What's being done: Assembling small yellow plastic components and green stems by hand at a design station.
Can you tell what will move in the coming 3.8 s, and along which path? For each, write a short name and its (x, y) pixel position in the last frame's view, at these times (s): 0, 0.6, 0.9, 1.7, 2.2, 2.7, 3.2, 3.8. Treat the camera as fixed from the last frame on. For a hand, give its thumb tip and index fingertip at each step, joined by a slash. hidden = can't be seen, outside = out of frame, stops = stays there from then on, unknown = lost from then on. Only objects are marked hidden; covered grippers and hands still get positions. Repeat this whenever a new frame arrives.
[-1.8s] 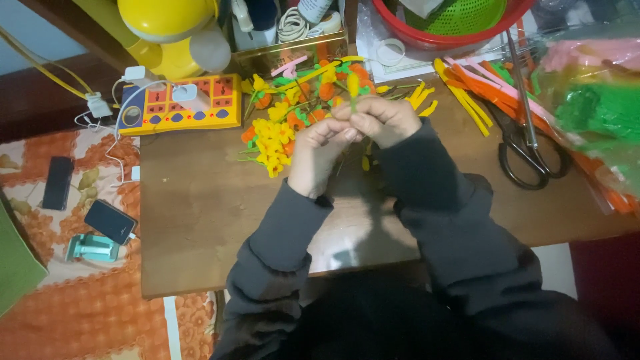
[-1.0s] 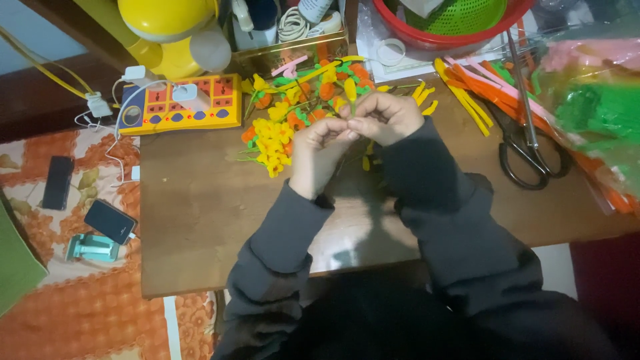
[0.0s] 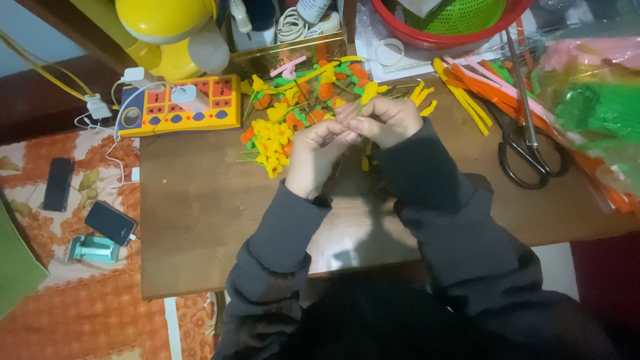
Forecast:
right hand: (349, 116)/(350, 121) (350, 118)/(354, 121) (349, 113)/(350, 121) (347, 114)/(342, 115) (349, 112)/(340, 103) (347, 116)/(345, 102) (347, 117)/(344, 102) (352, 115)/(352, 117)

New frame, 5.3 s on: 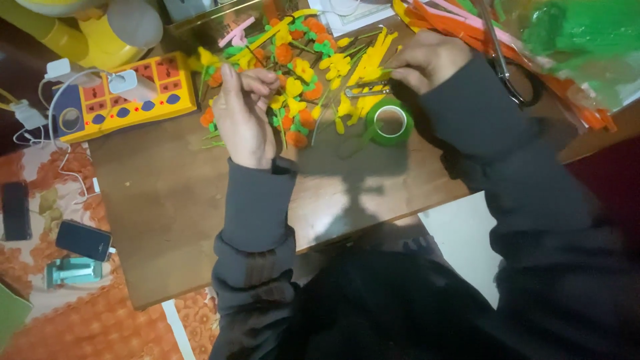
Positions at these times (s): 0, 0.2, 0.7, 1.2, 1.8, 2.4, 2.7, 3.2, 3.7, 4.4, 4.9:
small metal thread snips: (368, 90) (368, 90) (368, 91) (379, 78) (424, 68) (424, 68) (424, 68) (424, 68) (424, 68) (424, 68) hidden
single yellow pipe cleaner: hidden hidden hidden (424, 40) (424, 40) (414, 10) outside (419, 23) hidden hidden hidden
left hand: (227, 74)/(263, 97) (228, 72)/(262, 90) (249, 73)/(272, 76) (264, 75)/(281, 78) (269, 73)/(284, 75) (273, 77)/(286, 77) (274, 77)/(288, 78) (274, 76)/(289, 78) (278, 78)/(291, 78) (282, 78)/(283, 84) (281, 79)/(287, 83)
right hand: (392, 67)/(390, 67) (367, 70)/(364, 64) (402, 92)/(401, 83) (414, 84)/(421, 74) (447, 87)/(465, 86) (430, 38)/(420, 24) outside (412, 31)/(413, 28) (403, 65)/(405, 58) (427, 50)/(433, 33) (359, 60)/(351, 56)

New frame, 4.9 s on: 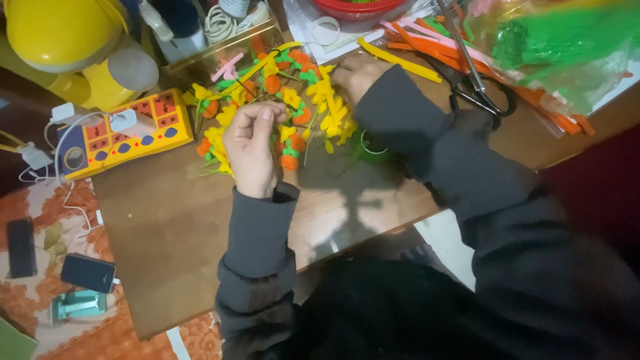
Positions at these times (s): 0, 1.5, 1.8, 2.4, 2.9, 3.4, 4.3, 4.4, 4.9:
bunch of short yellow pipe cleaners: (351, 87) (351, 87) (351, 87) hidden hidden (329, 56) (309, 80) stops
left hand: (269, 109)/(274, 112) (272, 111)/(276, 112) (272, 111)/(278, 112) (271, 110)/(275, 112) (275, 110)/(280, 113) (283, 113)/(267, 86) (287, 110)/(284, 103) stops
right hand: (342, 85)/(335, 81) (361, 86)/(361, 78) (363, 52)/(364, 37) (324, 94)/(338, 88) (323, 102)/(321, 79) (331, 53)/(326, 51) (313, 90)/(310, 74) (309, 92)/(307, 74) (306, 101)/(301, 75)

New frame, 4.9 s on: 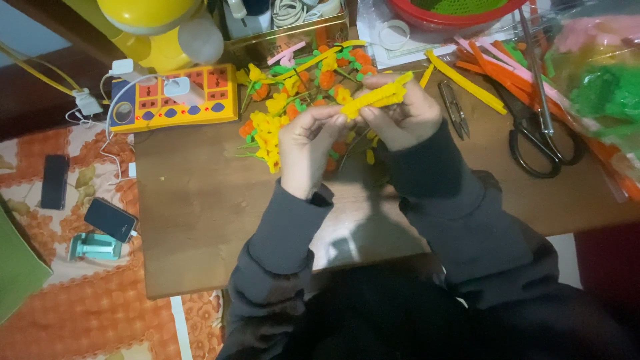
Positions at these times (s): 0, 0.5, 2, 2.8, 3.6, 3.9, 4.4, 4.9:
bunch of short yellow pipe cleaners: (377, 95) (361, 96) (362, 88) (372, 94) (377, 98) (373, 100) (364, 96) (365, 93)
left hand: (346, 117)/(344, 106) (325, 110)/(321, 98) (323, 109)/(320, 104) (335, 117)/(337, 111) (338, 119)/(337, 108) (335, 118)/(331, 107) (328, 114)/(325, 106) (326, 112)/(323, 105)
right hand: (365, 110)/(369, 83) (378, 99)/(380, 78) (437, 74)/(434, 73) (411, 96)/(401, 88) (394, 106)/(399, 94) (400, 98)/(402, 91) (438, 80)/(439, 72) (415, 89)/(411, 85)

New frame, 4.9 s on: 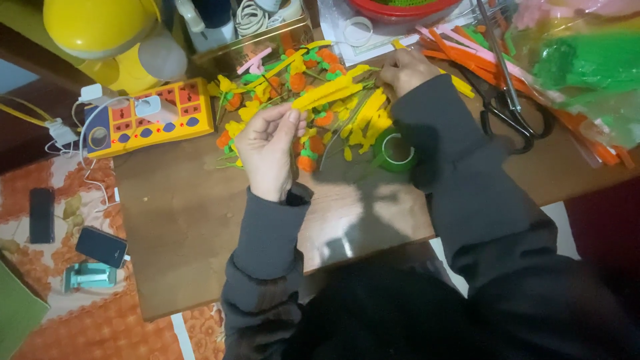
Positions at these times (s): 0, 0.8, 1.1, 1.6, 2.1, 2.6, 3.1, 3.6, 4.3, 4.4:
bunch of short yellow pipe cleaners: (329, 91) (338, 98) (339, 103) (348, 103) (344, 102) (341, 108) (334, 101) (328, 112) (324, 120) (324, 121)
left hand: (295, 114)/(291, 107) (306, 118)/(304, 110) (310, 120)/(308, 112) (317, 121)/(318, 119) (336, 128)/(316, 104) (309, 120)/(307, 110) (312, 119)/(301, 106) (307, 115)/(297, 106) (294, 111)/(287, 106) (297, 111)/(290, 106)
right hand: (384, 81)/(379, 78) (434, 57)/(430, 47) (375, 86)/(371, 84) (381, 86)/(378, 79) (377, 83)/(376, 81) (368, 100)/(365, 84) (368, 97)/(369, 83) (358, 103)/(359, 97) (321, 137)/(321, 106) (322, 137)/(325, 111)

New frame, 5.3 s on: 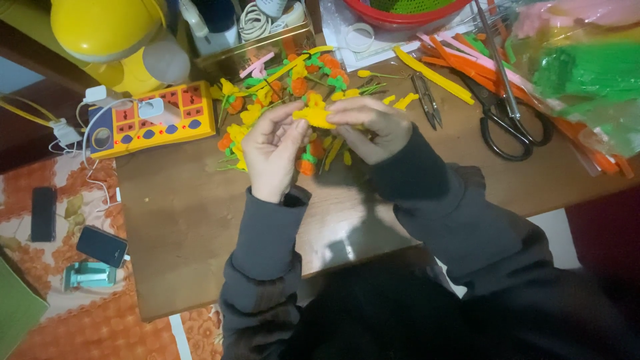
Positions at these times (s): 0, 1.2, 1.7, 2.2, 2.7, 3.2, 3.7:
bunch of short yellow pipe cleaners: (316, 117) (331, 108) (336, 106) (330, 108) (332, 112) (337, 143) (328, 151)
left hand: (304, 122)/(298, 104) (299, 120)/(299, 110) (302, 122)/(302, 110) (298, 120)/(298, 109) (304, 130)/(304, 118) (313, 157)/(313, 156) (296, 162)/(292, 161)
right hand: (336, 128)/(327, 120) (356, 106)/(351, 85) (361, 99)/(361, 87) (357, 104)/(353, 91) (357, 104)/(356, 99) (358, 134)/(362, 127) (355, 140)/(367, 147)

